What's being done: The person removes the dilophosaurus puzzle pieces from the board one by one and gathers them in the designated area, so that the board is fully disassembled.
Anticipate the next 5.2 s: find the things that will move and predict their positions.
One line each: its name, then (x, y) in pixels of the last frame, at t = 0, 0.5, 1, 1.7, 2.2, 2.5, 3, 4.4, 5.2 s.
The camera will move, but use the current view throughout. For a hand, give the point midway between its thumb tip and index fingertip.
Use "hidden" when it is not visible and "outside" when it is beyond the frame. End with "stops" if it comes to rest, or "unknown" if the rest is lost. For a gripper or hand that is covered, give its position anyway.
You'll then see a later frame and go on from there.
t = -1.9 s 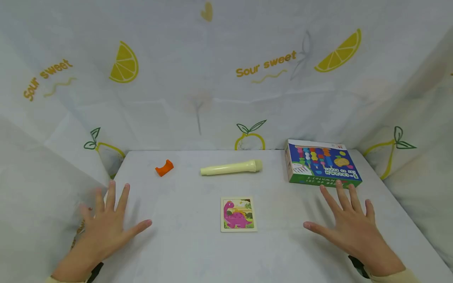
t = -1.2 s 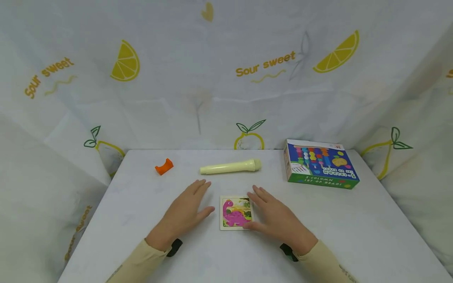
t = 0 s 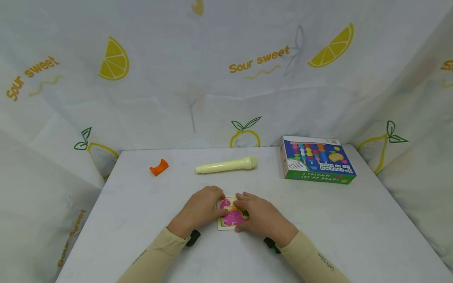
puzzle piece with pink dinosaur head: (225, 203) (225, 203) (225, 203) (225, 203) (225, 202) (225, 202) (225, 202) (154, 206) (155, 207)
left hand: (231, 207) (231, 208) (231, 207) (231, 206) (231, 204) (232, 203) (228, 199) (159, 203) (225, 202)
right hand: (239, 218) (239, 217) (239, 217) (239, 217) (239, 217) (239, 217) (239, 217) (246, 212) (247, 211)

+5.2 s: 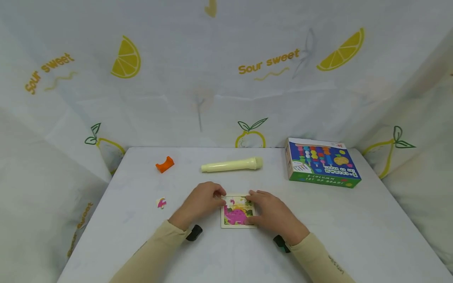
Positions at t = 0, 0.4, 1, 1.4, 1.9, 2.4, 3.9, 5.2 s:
cream puzzle piece with pink tab: (237, 201) (237, 201) (237, 201) (240, 200) (239, 199) (240, 199) (178, 195) (179, 197)
left hand: (229, 200) (241, 203) (242, 205) (243, 204) (243, 202) (243, 198) (181, 194) (187, 191)

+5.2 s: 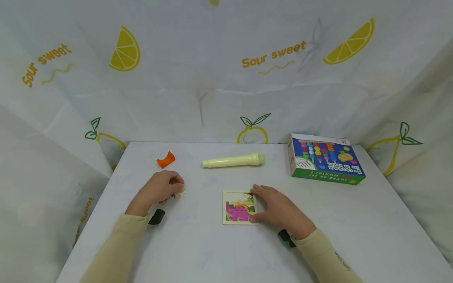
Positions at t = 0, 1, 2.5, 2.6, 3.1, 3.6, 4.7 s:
corner puzzle piece with tree leaves: (248, 197) (248, 197) (250, 197) (249, 197) (247, 196) (215, 192) (194, 189)
left hand: (188, 188) (253, 201) (255, 196) (254, 195) (253, 193) (220, 188) (198, 187)

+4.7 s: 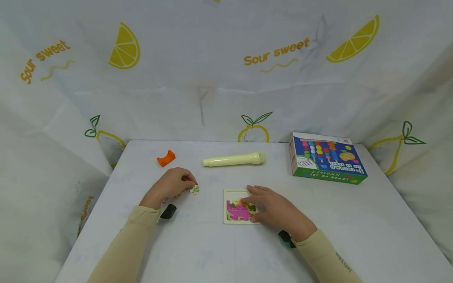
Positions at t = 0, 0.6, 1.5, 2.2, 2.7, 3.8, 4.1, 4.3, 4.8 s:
pink and green edge puzzle piece: (231, 206) (231, 206) (231, 206) (232, 206) (232, 206) (232, 205) (232, 204) (233, 204) (200, 203)
left hand: (199, 186) (198, 185) (235, 207) (235, 207) (235, 207) (237, 205) (236, 203) (235, 203) (202, 202)

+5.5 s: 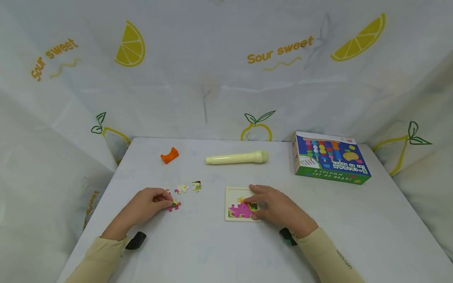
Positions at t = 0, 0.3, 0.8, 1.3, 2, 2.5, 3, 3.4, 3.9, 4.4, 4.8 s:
pink and yellow puzzle piece: (242, 204) (242, 204) (242, 204) (242, 204) (246, 204) (245, 204) (244, 203) (227, 204) (188, 203) stops
left hand: (176, 205) (175, 204) (218, 198) (249, 202) (250, 201) (249, 198) (249, 197) (231, 198) (192, 197) (192, 197) (196, 195)

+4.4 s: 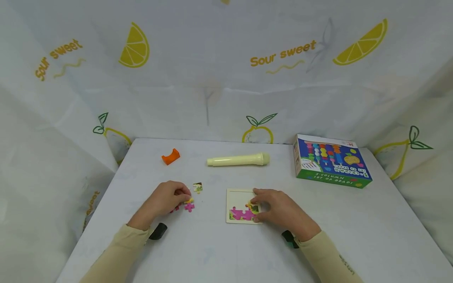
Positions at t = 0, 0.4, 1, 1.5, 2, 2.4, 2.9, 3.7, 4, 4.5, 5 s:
yellow and green edge puzzle piece: (253, 208) (253, 208) (253, 208) (253, 208) (256, 208) (255, 207) (255, 206) (254, 207) (254, 207) (216, 197) (203, 198)
left hand: (194, 199) (197, 196) (253, 205) (256, 208) (257, 208) (257, 207) (258, 206) (257, 203) (257, 201) (220, 194) (206, 197)

